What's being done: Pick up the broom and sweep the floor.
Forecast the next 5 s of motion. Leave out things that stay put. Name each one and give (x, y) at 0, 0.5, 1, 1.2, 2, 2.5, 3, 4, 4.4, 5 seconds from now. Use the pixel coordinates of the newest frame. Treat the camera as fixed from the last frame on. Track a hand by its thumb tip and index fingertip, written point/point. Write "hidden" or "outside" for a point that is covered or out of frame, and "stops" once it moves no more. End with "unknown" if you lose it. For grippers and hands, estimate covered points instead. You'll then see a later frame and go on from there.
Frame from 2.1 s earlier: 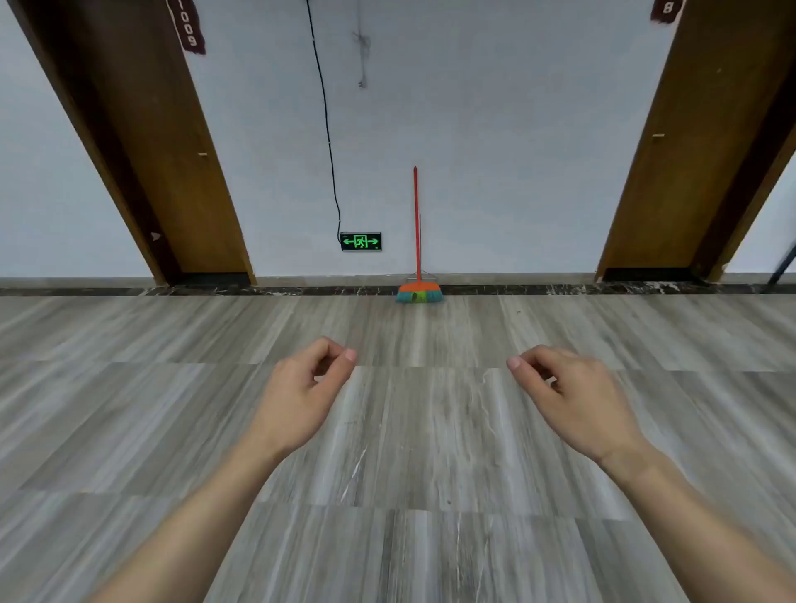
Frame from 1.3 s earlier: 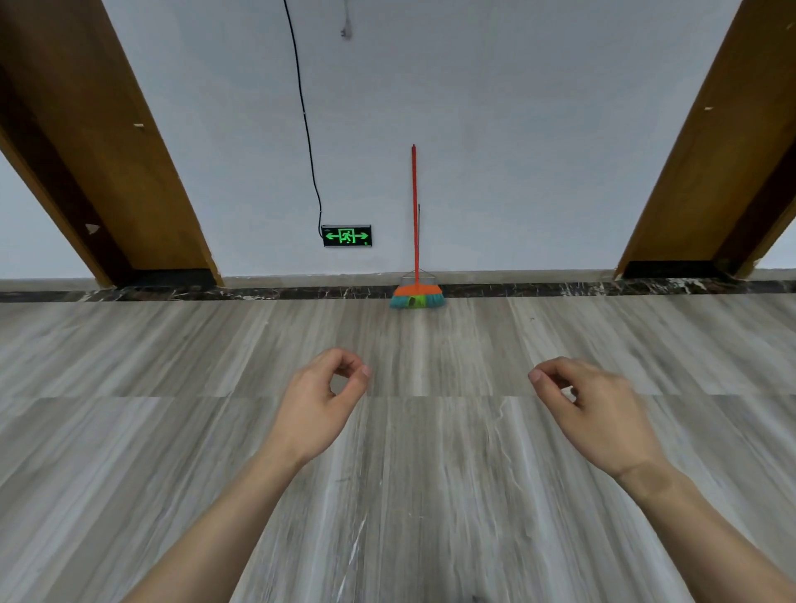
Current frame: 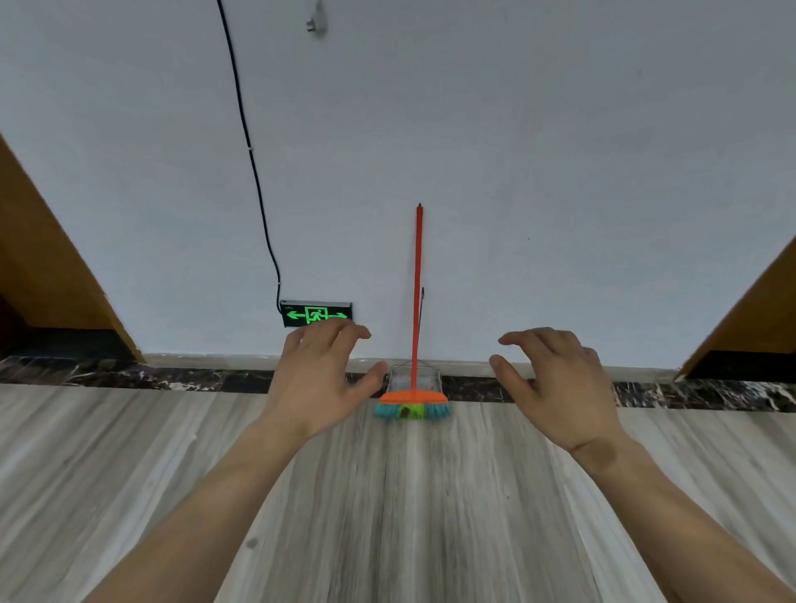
orange broom with blue-green bristles: (415, 328) (415, 328) (415, 328) (415, 328) (417, 324) (433, 337) (538, 375) outside outside hidden
left hand: (378, 360)/(364, 334) (413, 258)/(403, 240) (424, 218)/(414, 209) (421, 210)/(411, 203) (427, 217)/(423, 217) (456, 218)/(453, 223) (587, 235)/(582, 241) outside outside outside
right hand: (497, 353)/(501, 340) (469, 259)/(477, 251) (460, 215)/(466, 214) (446, 208)/(452, 204) (418, 229)/(424, 228) (439, 240)/(441, 246) (547, 278)/(552, 288) outside outside outside

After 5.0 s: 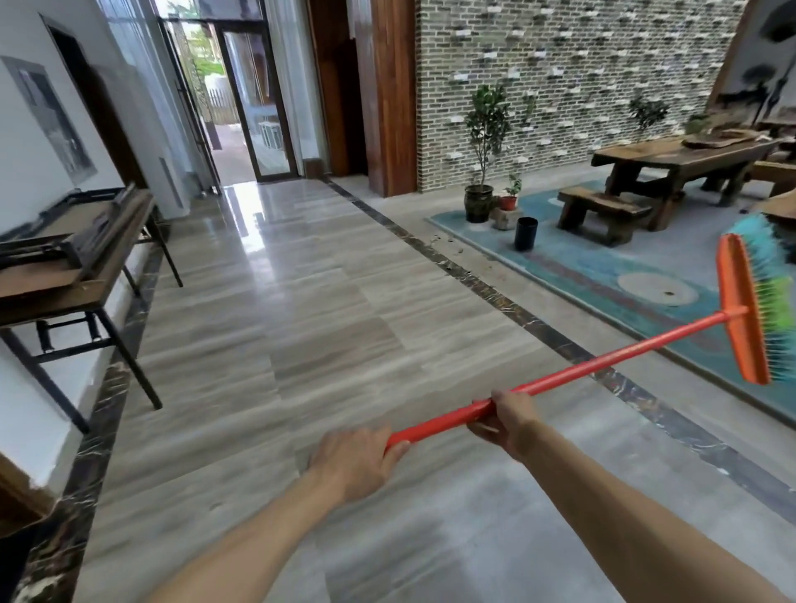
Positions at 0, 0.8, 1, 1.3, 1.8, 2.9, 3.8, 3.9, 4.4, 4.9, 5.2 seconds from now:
orange broom with blue-green bristles: (585, 369) (503, 270) (494, 256) (485, 237) (472, 204) (465, 181) (456, 202) (450, 210) (431, 227) hidden hidden
left hand: (410, 433)/(392, 430) (386, 261)/(378, 265) (388, 242)/(381, 246) (396, 221)/(390, 224) (401, 187)/(395, 191) (413, 161)/(409, 165) (417, 181)/(414, 186) (419, 187)/(416, 193) (431, 202)/(432, 205) unknown
right hand: (492, 393)/(478, 394) (433, 257)/(429, 258) (429, 239)/(425, 241) (431, 223)/(425, 221) (428, 190)/(424, 189) (433, 167)/(430, 166) (429, 186)/(428, 184) (428, 193)/(428, 193) (431, 209)/(431, 210) unknown

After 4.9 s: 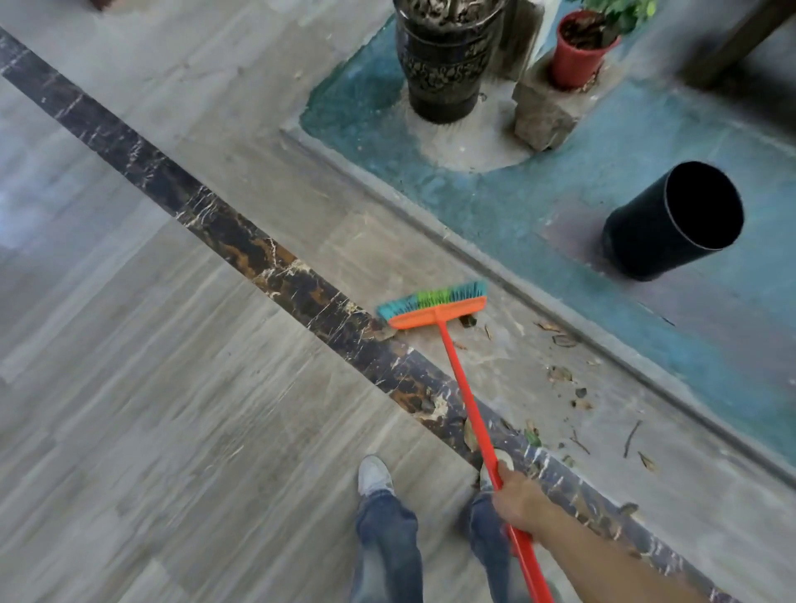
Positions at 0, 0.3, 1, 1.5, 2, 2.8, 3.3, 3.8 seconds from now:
orange broom with blue-green bristles: hidden hidden hidden hidden hidden (526, 512) (578, 508) hidden

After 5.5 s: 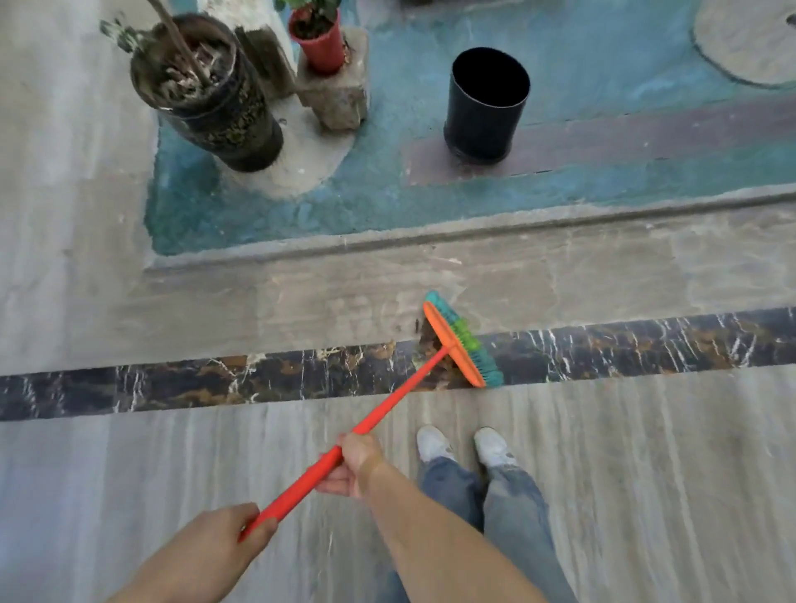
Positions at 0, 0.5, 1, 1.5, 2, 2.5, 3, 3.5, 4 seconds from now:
orange broom with blue-green bristles: (379, 414) (345, 384) hidden hidden hidden hidden hidden hidden (96, 350)
pile of dry leaves and twigs: (438, 363) (349, 379) hidden hidden hidden hidden hidden (384, 455) (384, 455)
right hand: (339, 448)/(335, 451) (335, 430)/(336, 428) unknown

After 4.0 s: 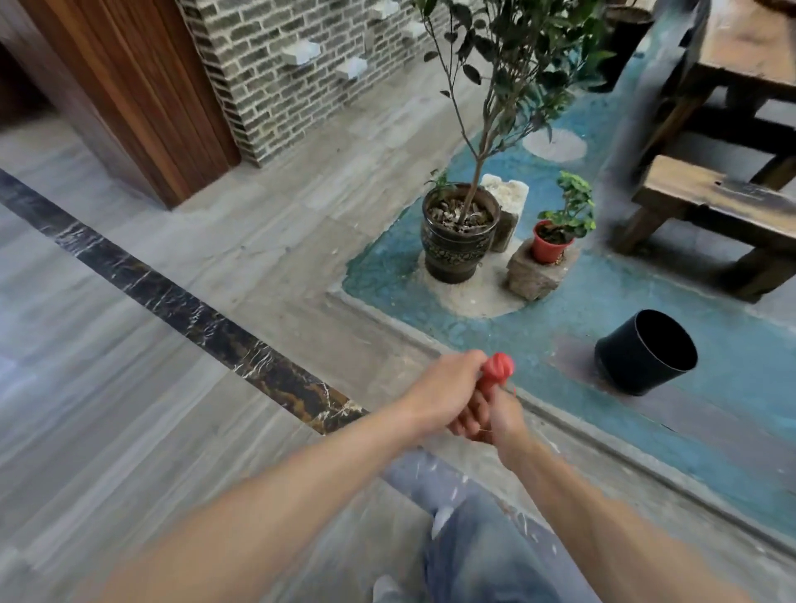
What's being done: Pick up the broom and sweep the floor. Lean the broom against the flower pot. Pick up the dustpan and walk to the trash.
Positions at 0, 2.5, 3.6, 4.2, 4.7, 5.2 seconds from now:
orange broom with blue-green bristles: (483, 395) (479, 113) hidden hidden hidden hidden
left hand: (485, 355)/(504, 376) (519, 164)/(525, 171) outside unknown
right hand: (473, 386)/(460, 397) (529, 175)/(533, 185) unknown

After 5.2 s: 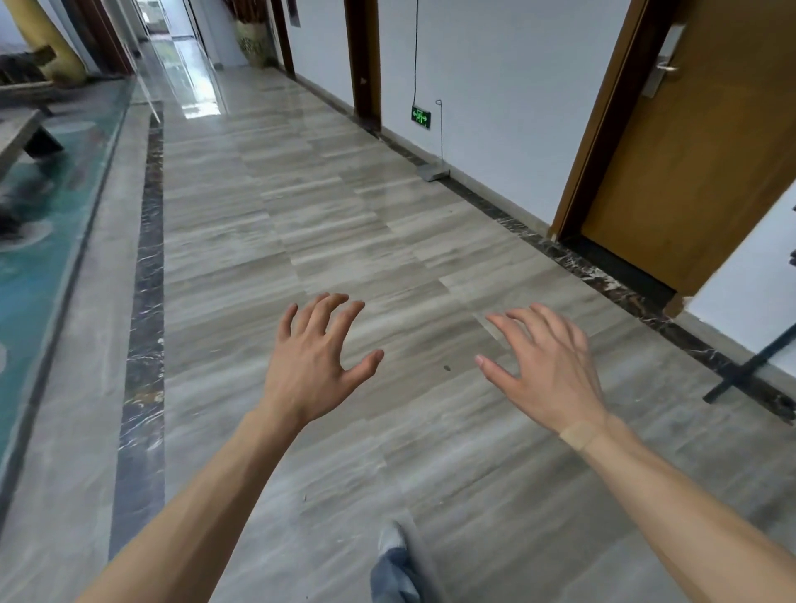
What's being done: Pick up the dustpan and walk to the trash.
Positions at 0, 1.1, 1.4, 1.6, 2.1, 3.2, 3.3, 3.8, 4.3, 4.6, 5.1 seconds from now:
gray metal dustpan with long handle: (433, 170) (433, 170) (433, 170) (433, 170) (433, 170) (433, 170) (433, 170) (433, 170) (436, 172) (431, 170) (429, 153)
left hand: (378, 342)/(358, 298) (399, 114)/(390, 103) (400, 102)/(393, 93) (400, 91)/(394, 84) (407, 77)/(403, 73) (408, 57)/(406, 56) (411, 57)/(409, 56) (428, 66)/(427, 67) (437, 102)/(435, 106) (437, 102)/(435, 104) (449, 78)/(448, 81)
right hand: (479, 350)/(492, 313) (440, 122)/(447, 116) (434, 111)/(440, 104) (429, 98)/(435, 92) (431, 82)/(436, 78) (423, 59)/(427, 57) (425, 58)/(429, 57) (442, 69)/(442, 67) (441, 102)/(440, 102) (441, 101)/(439, 103) (447, 77)/(446, 81)

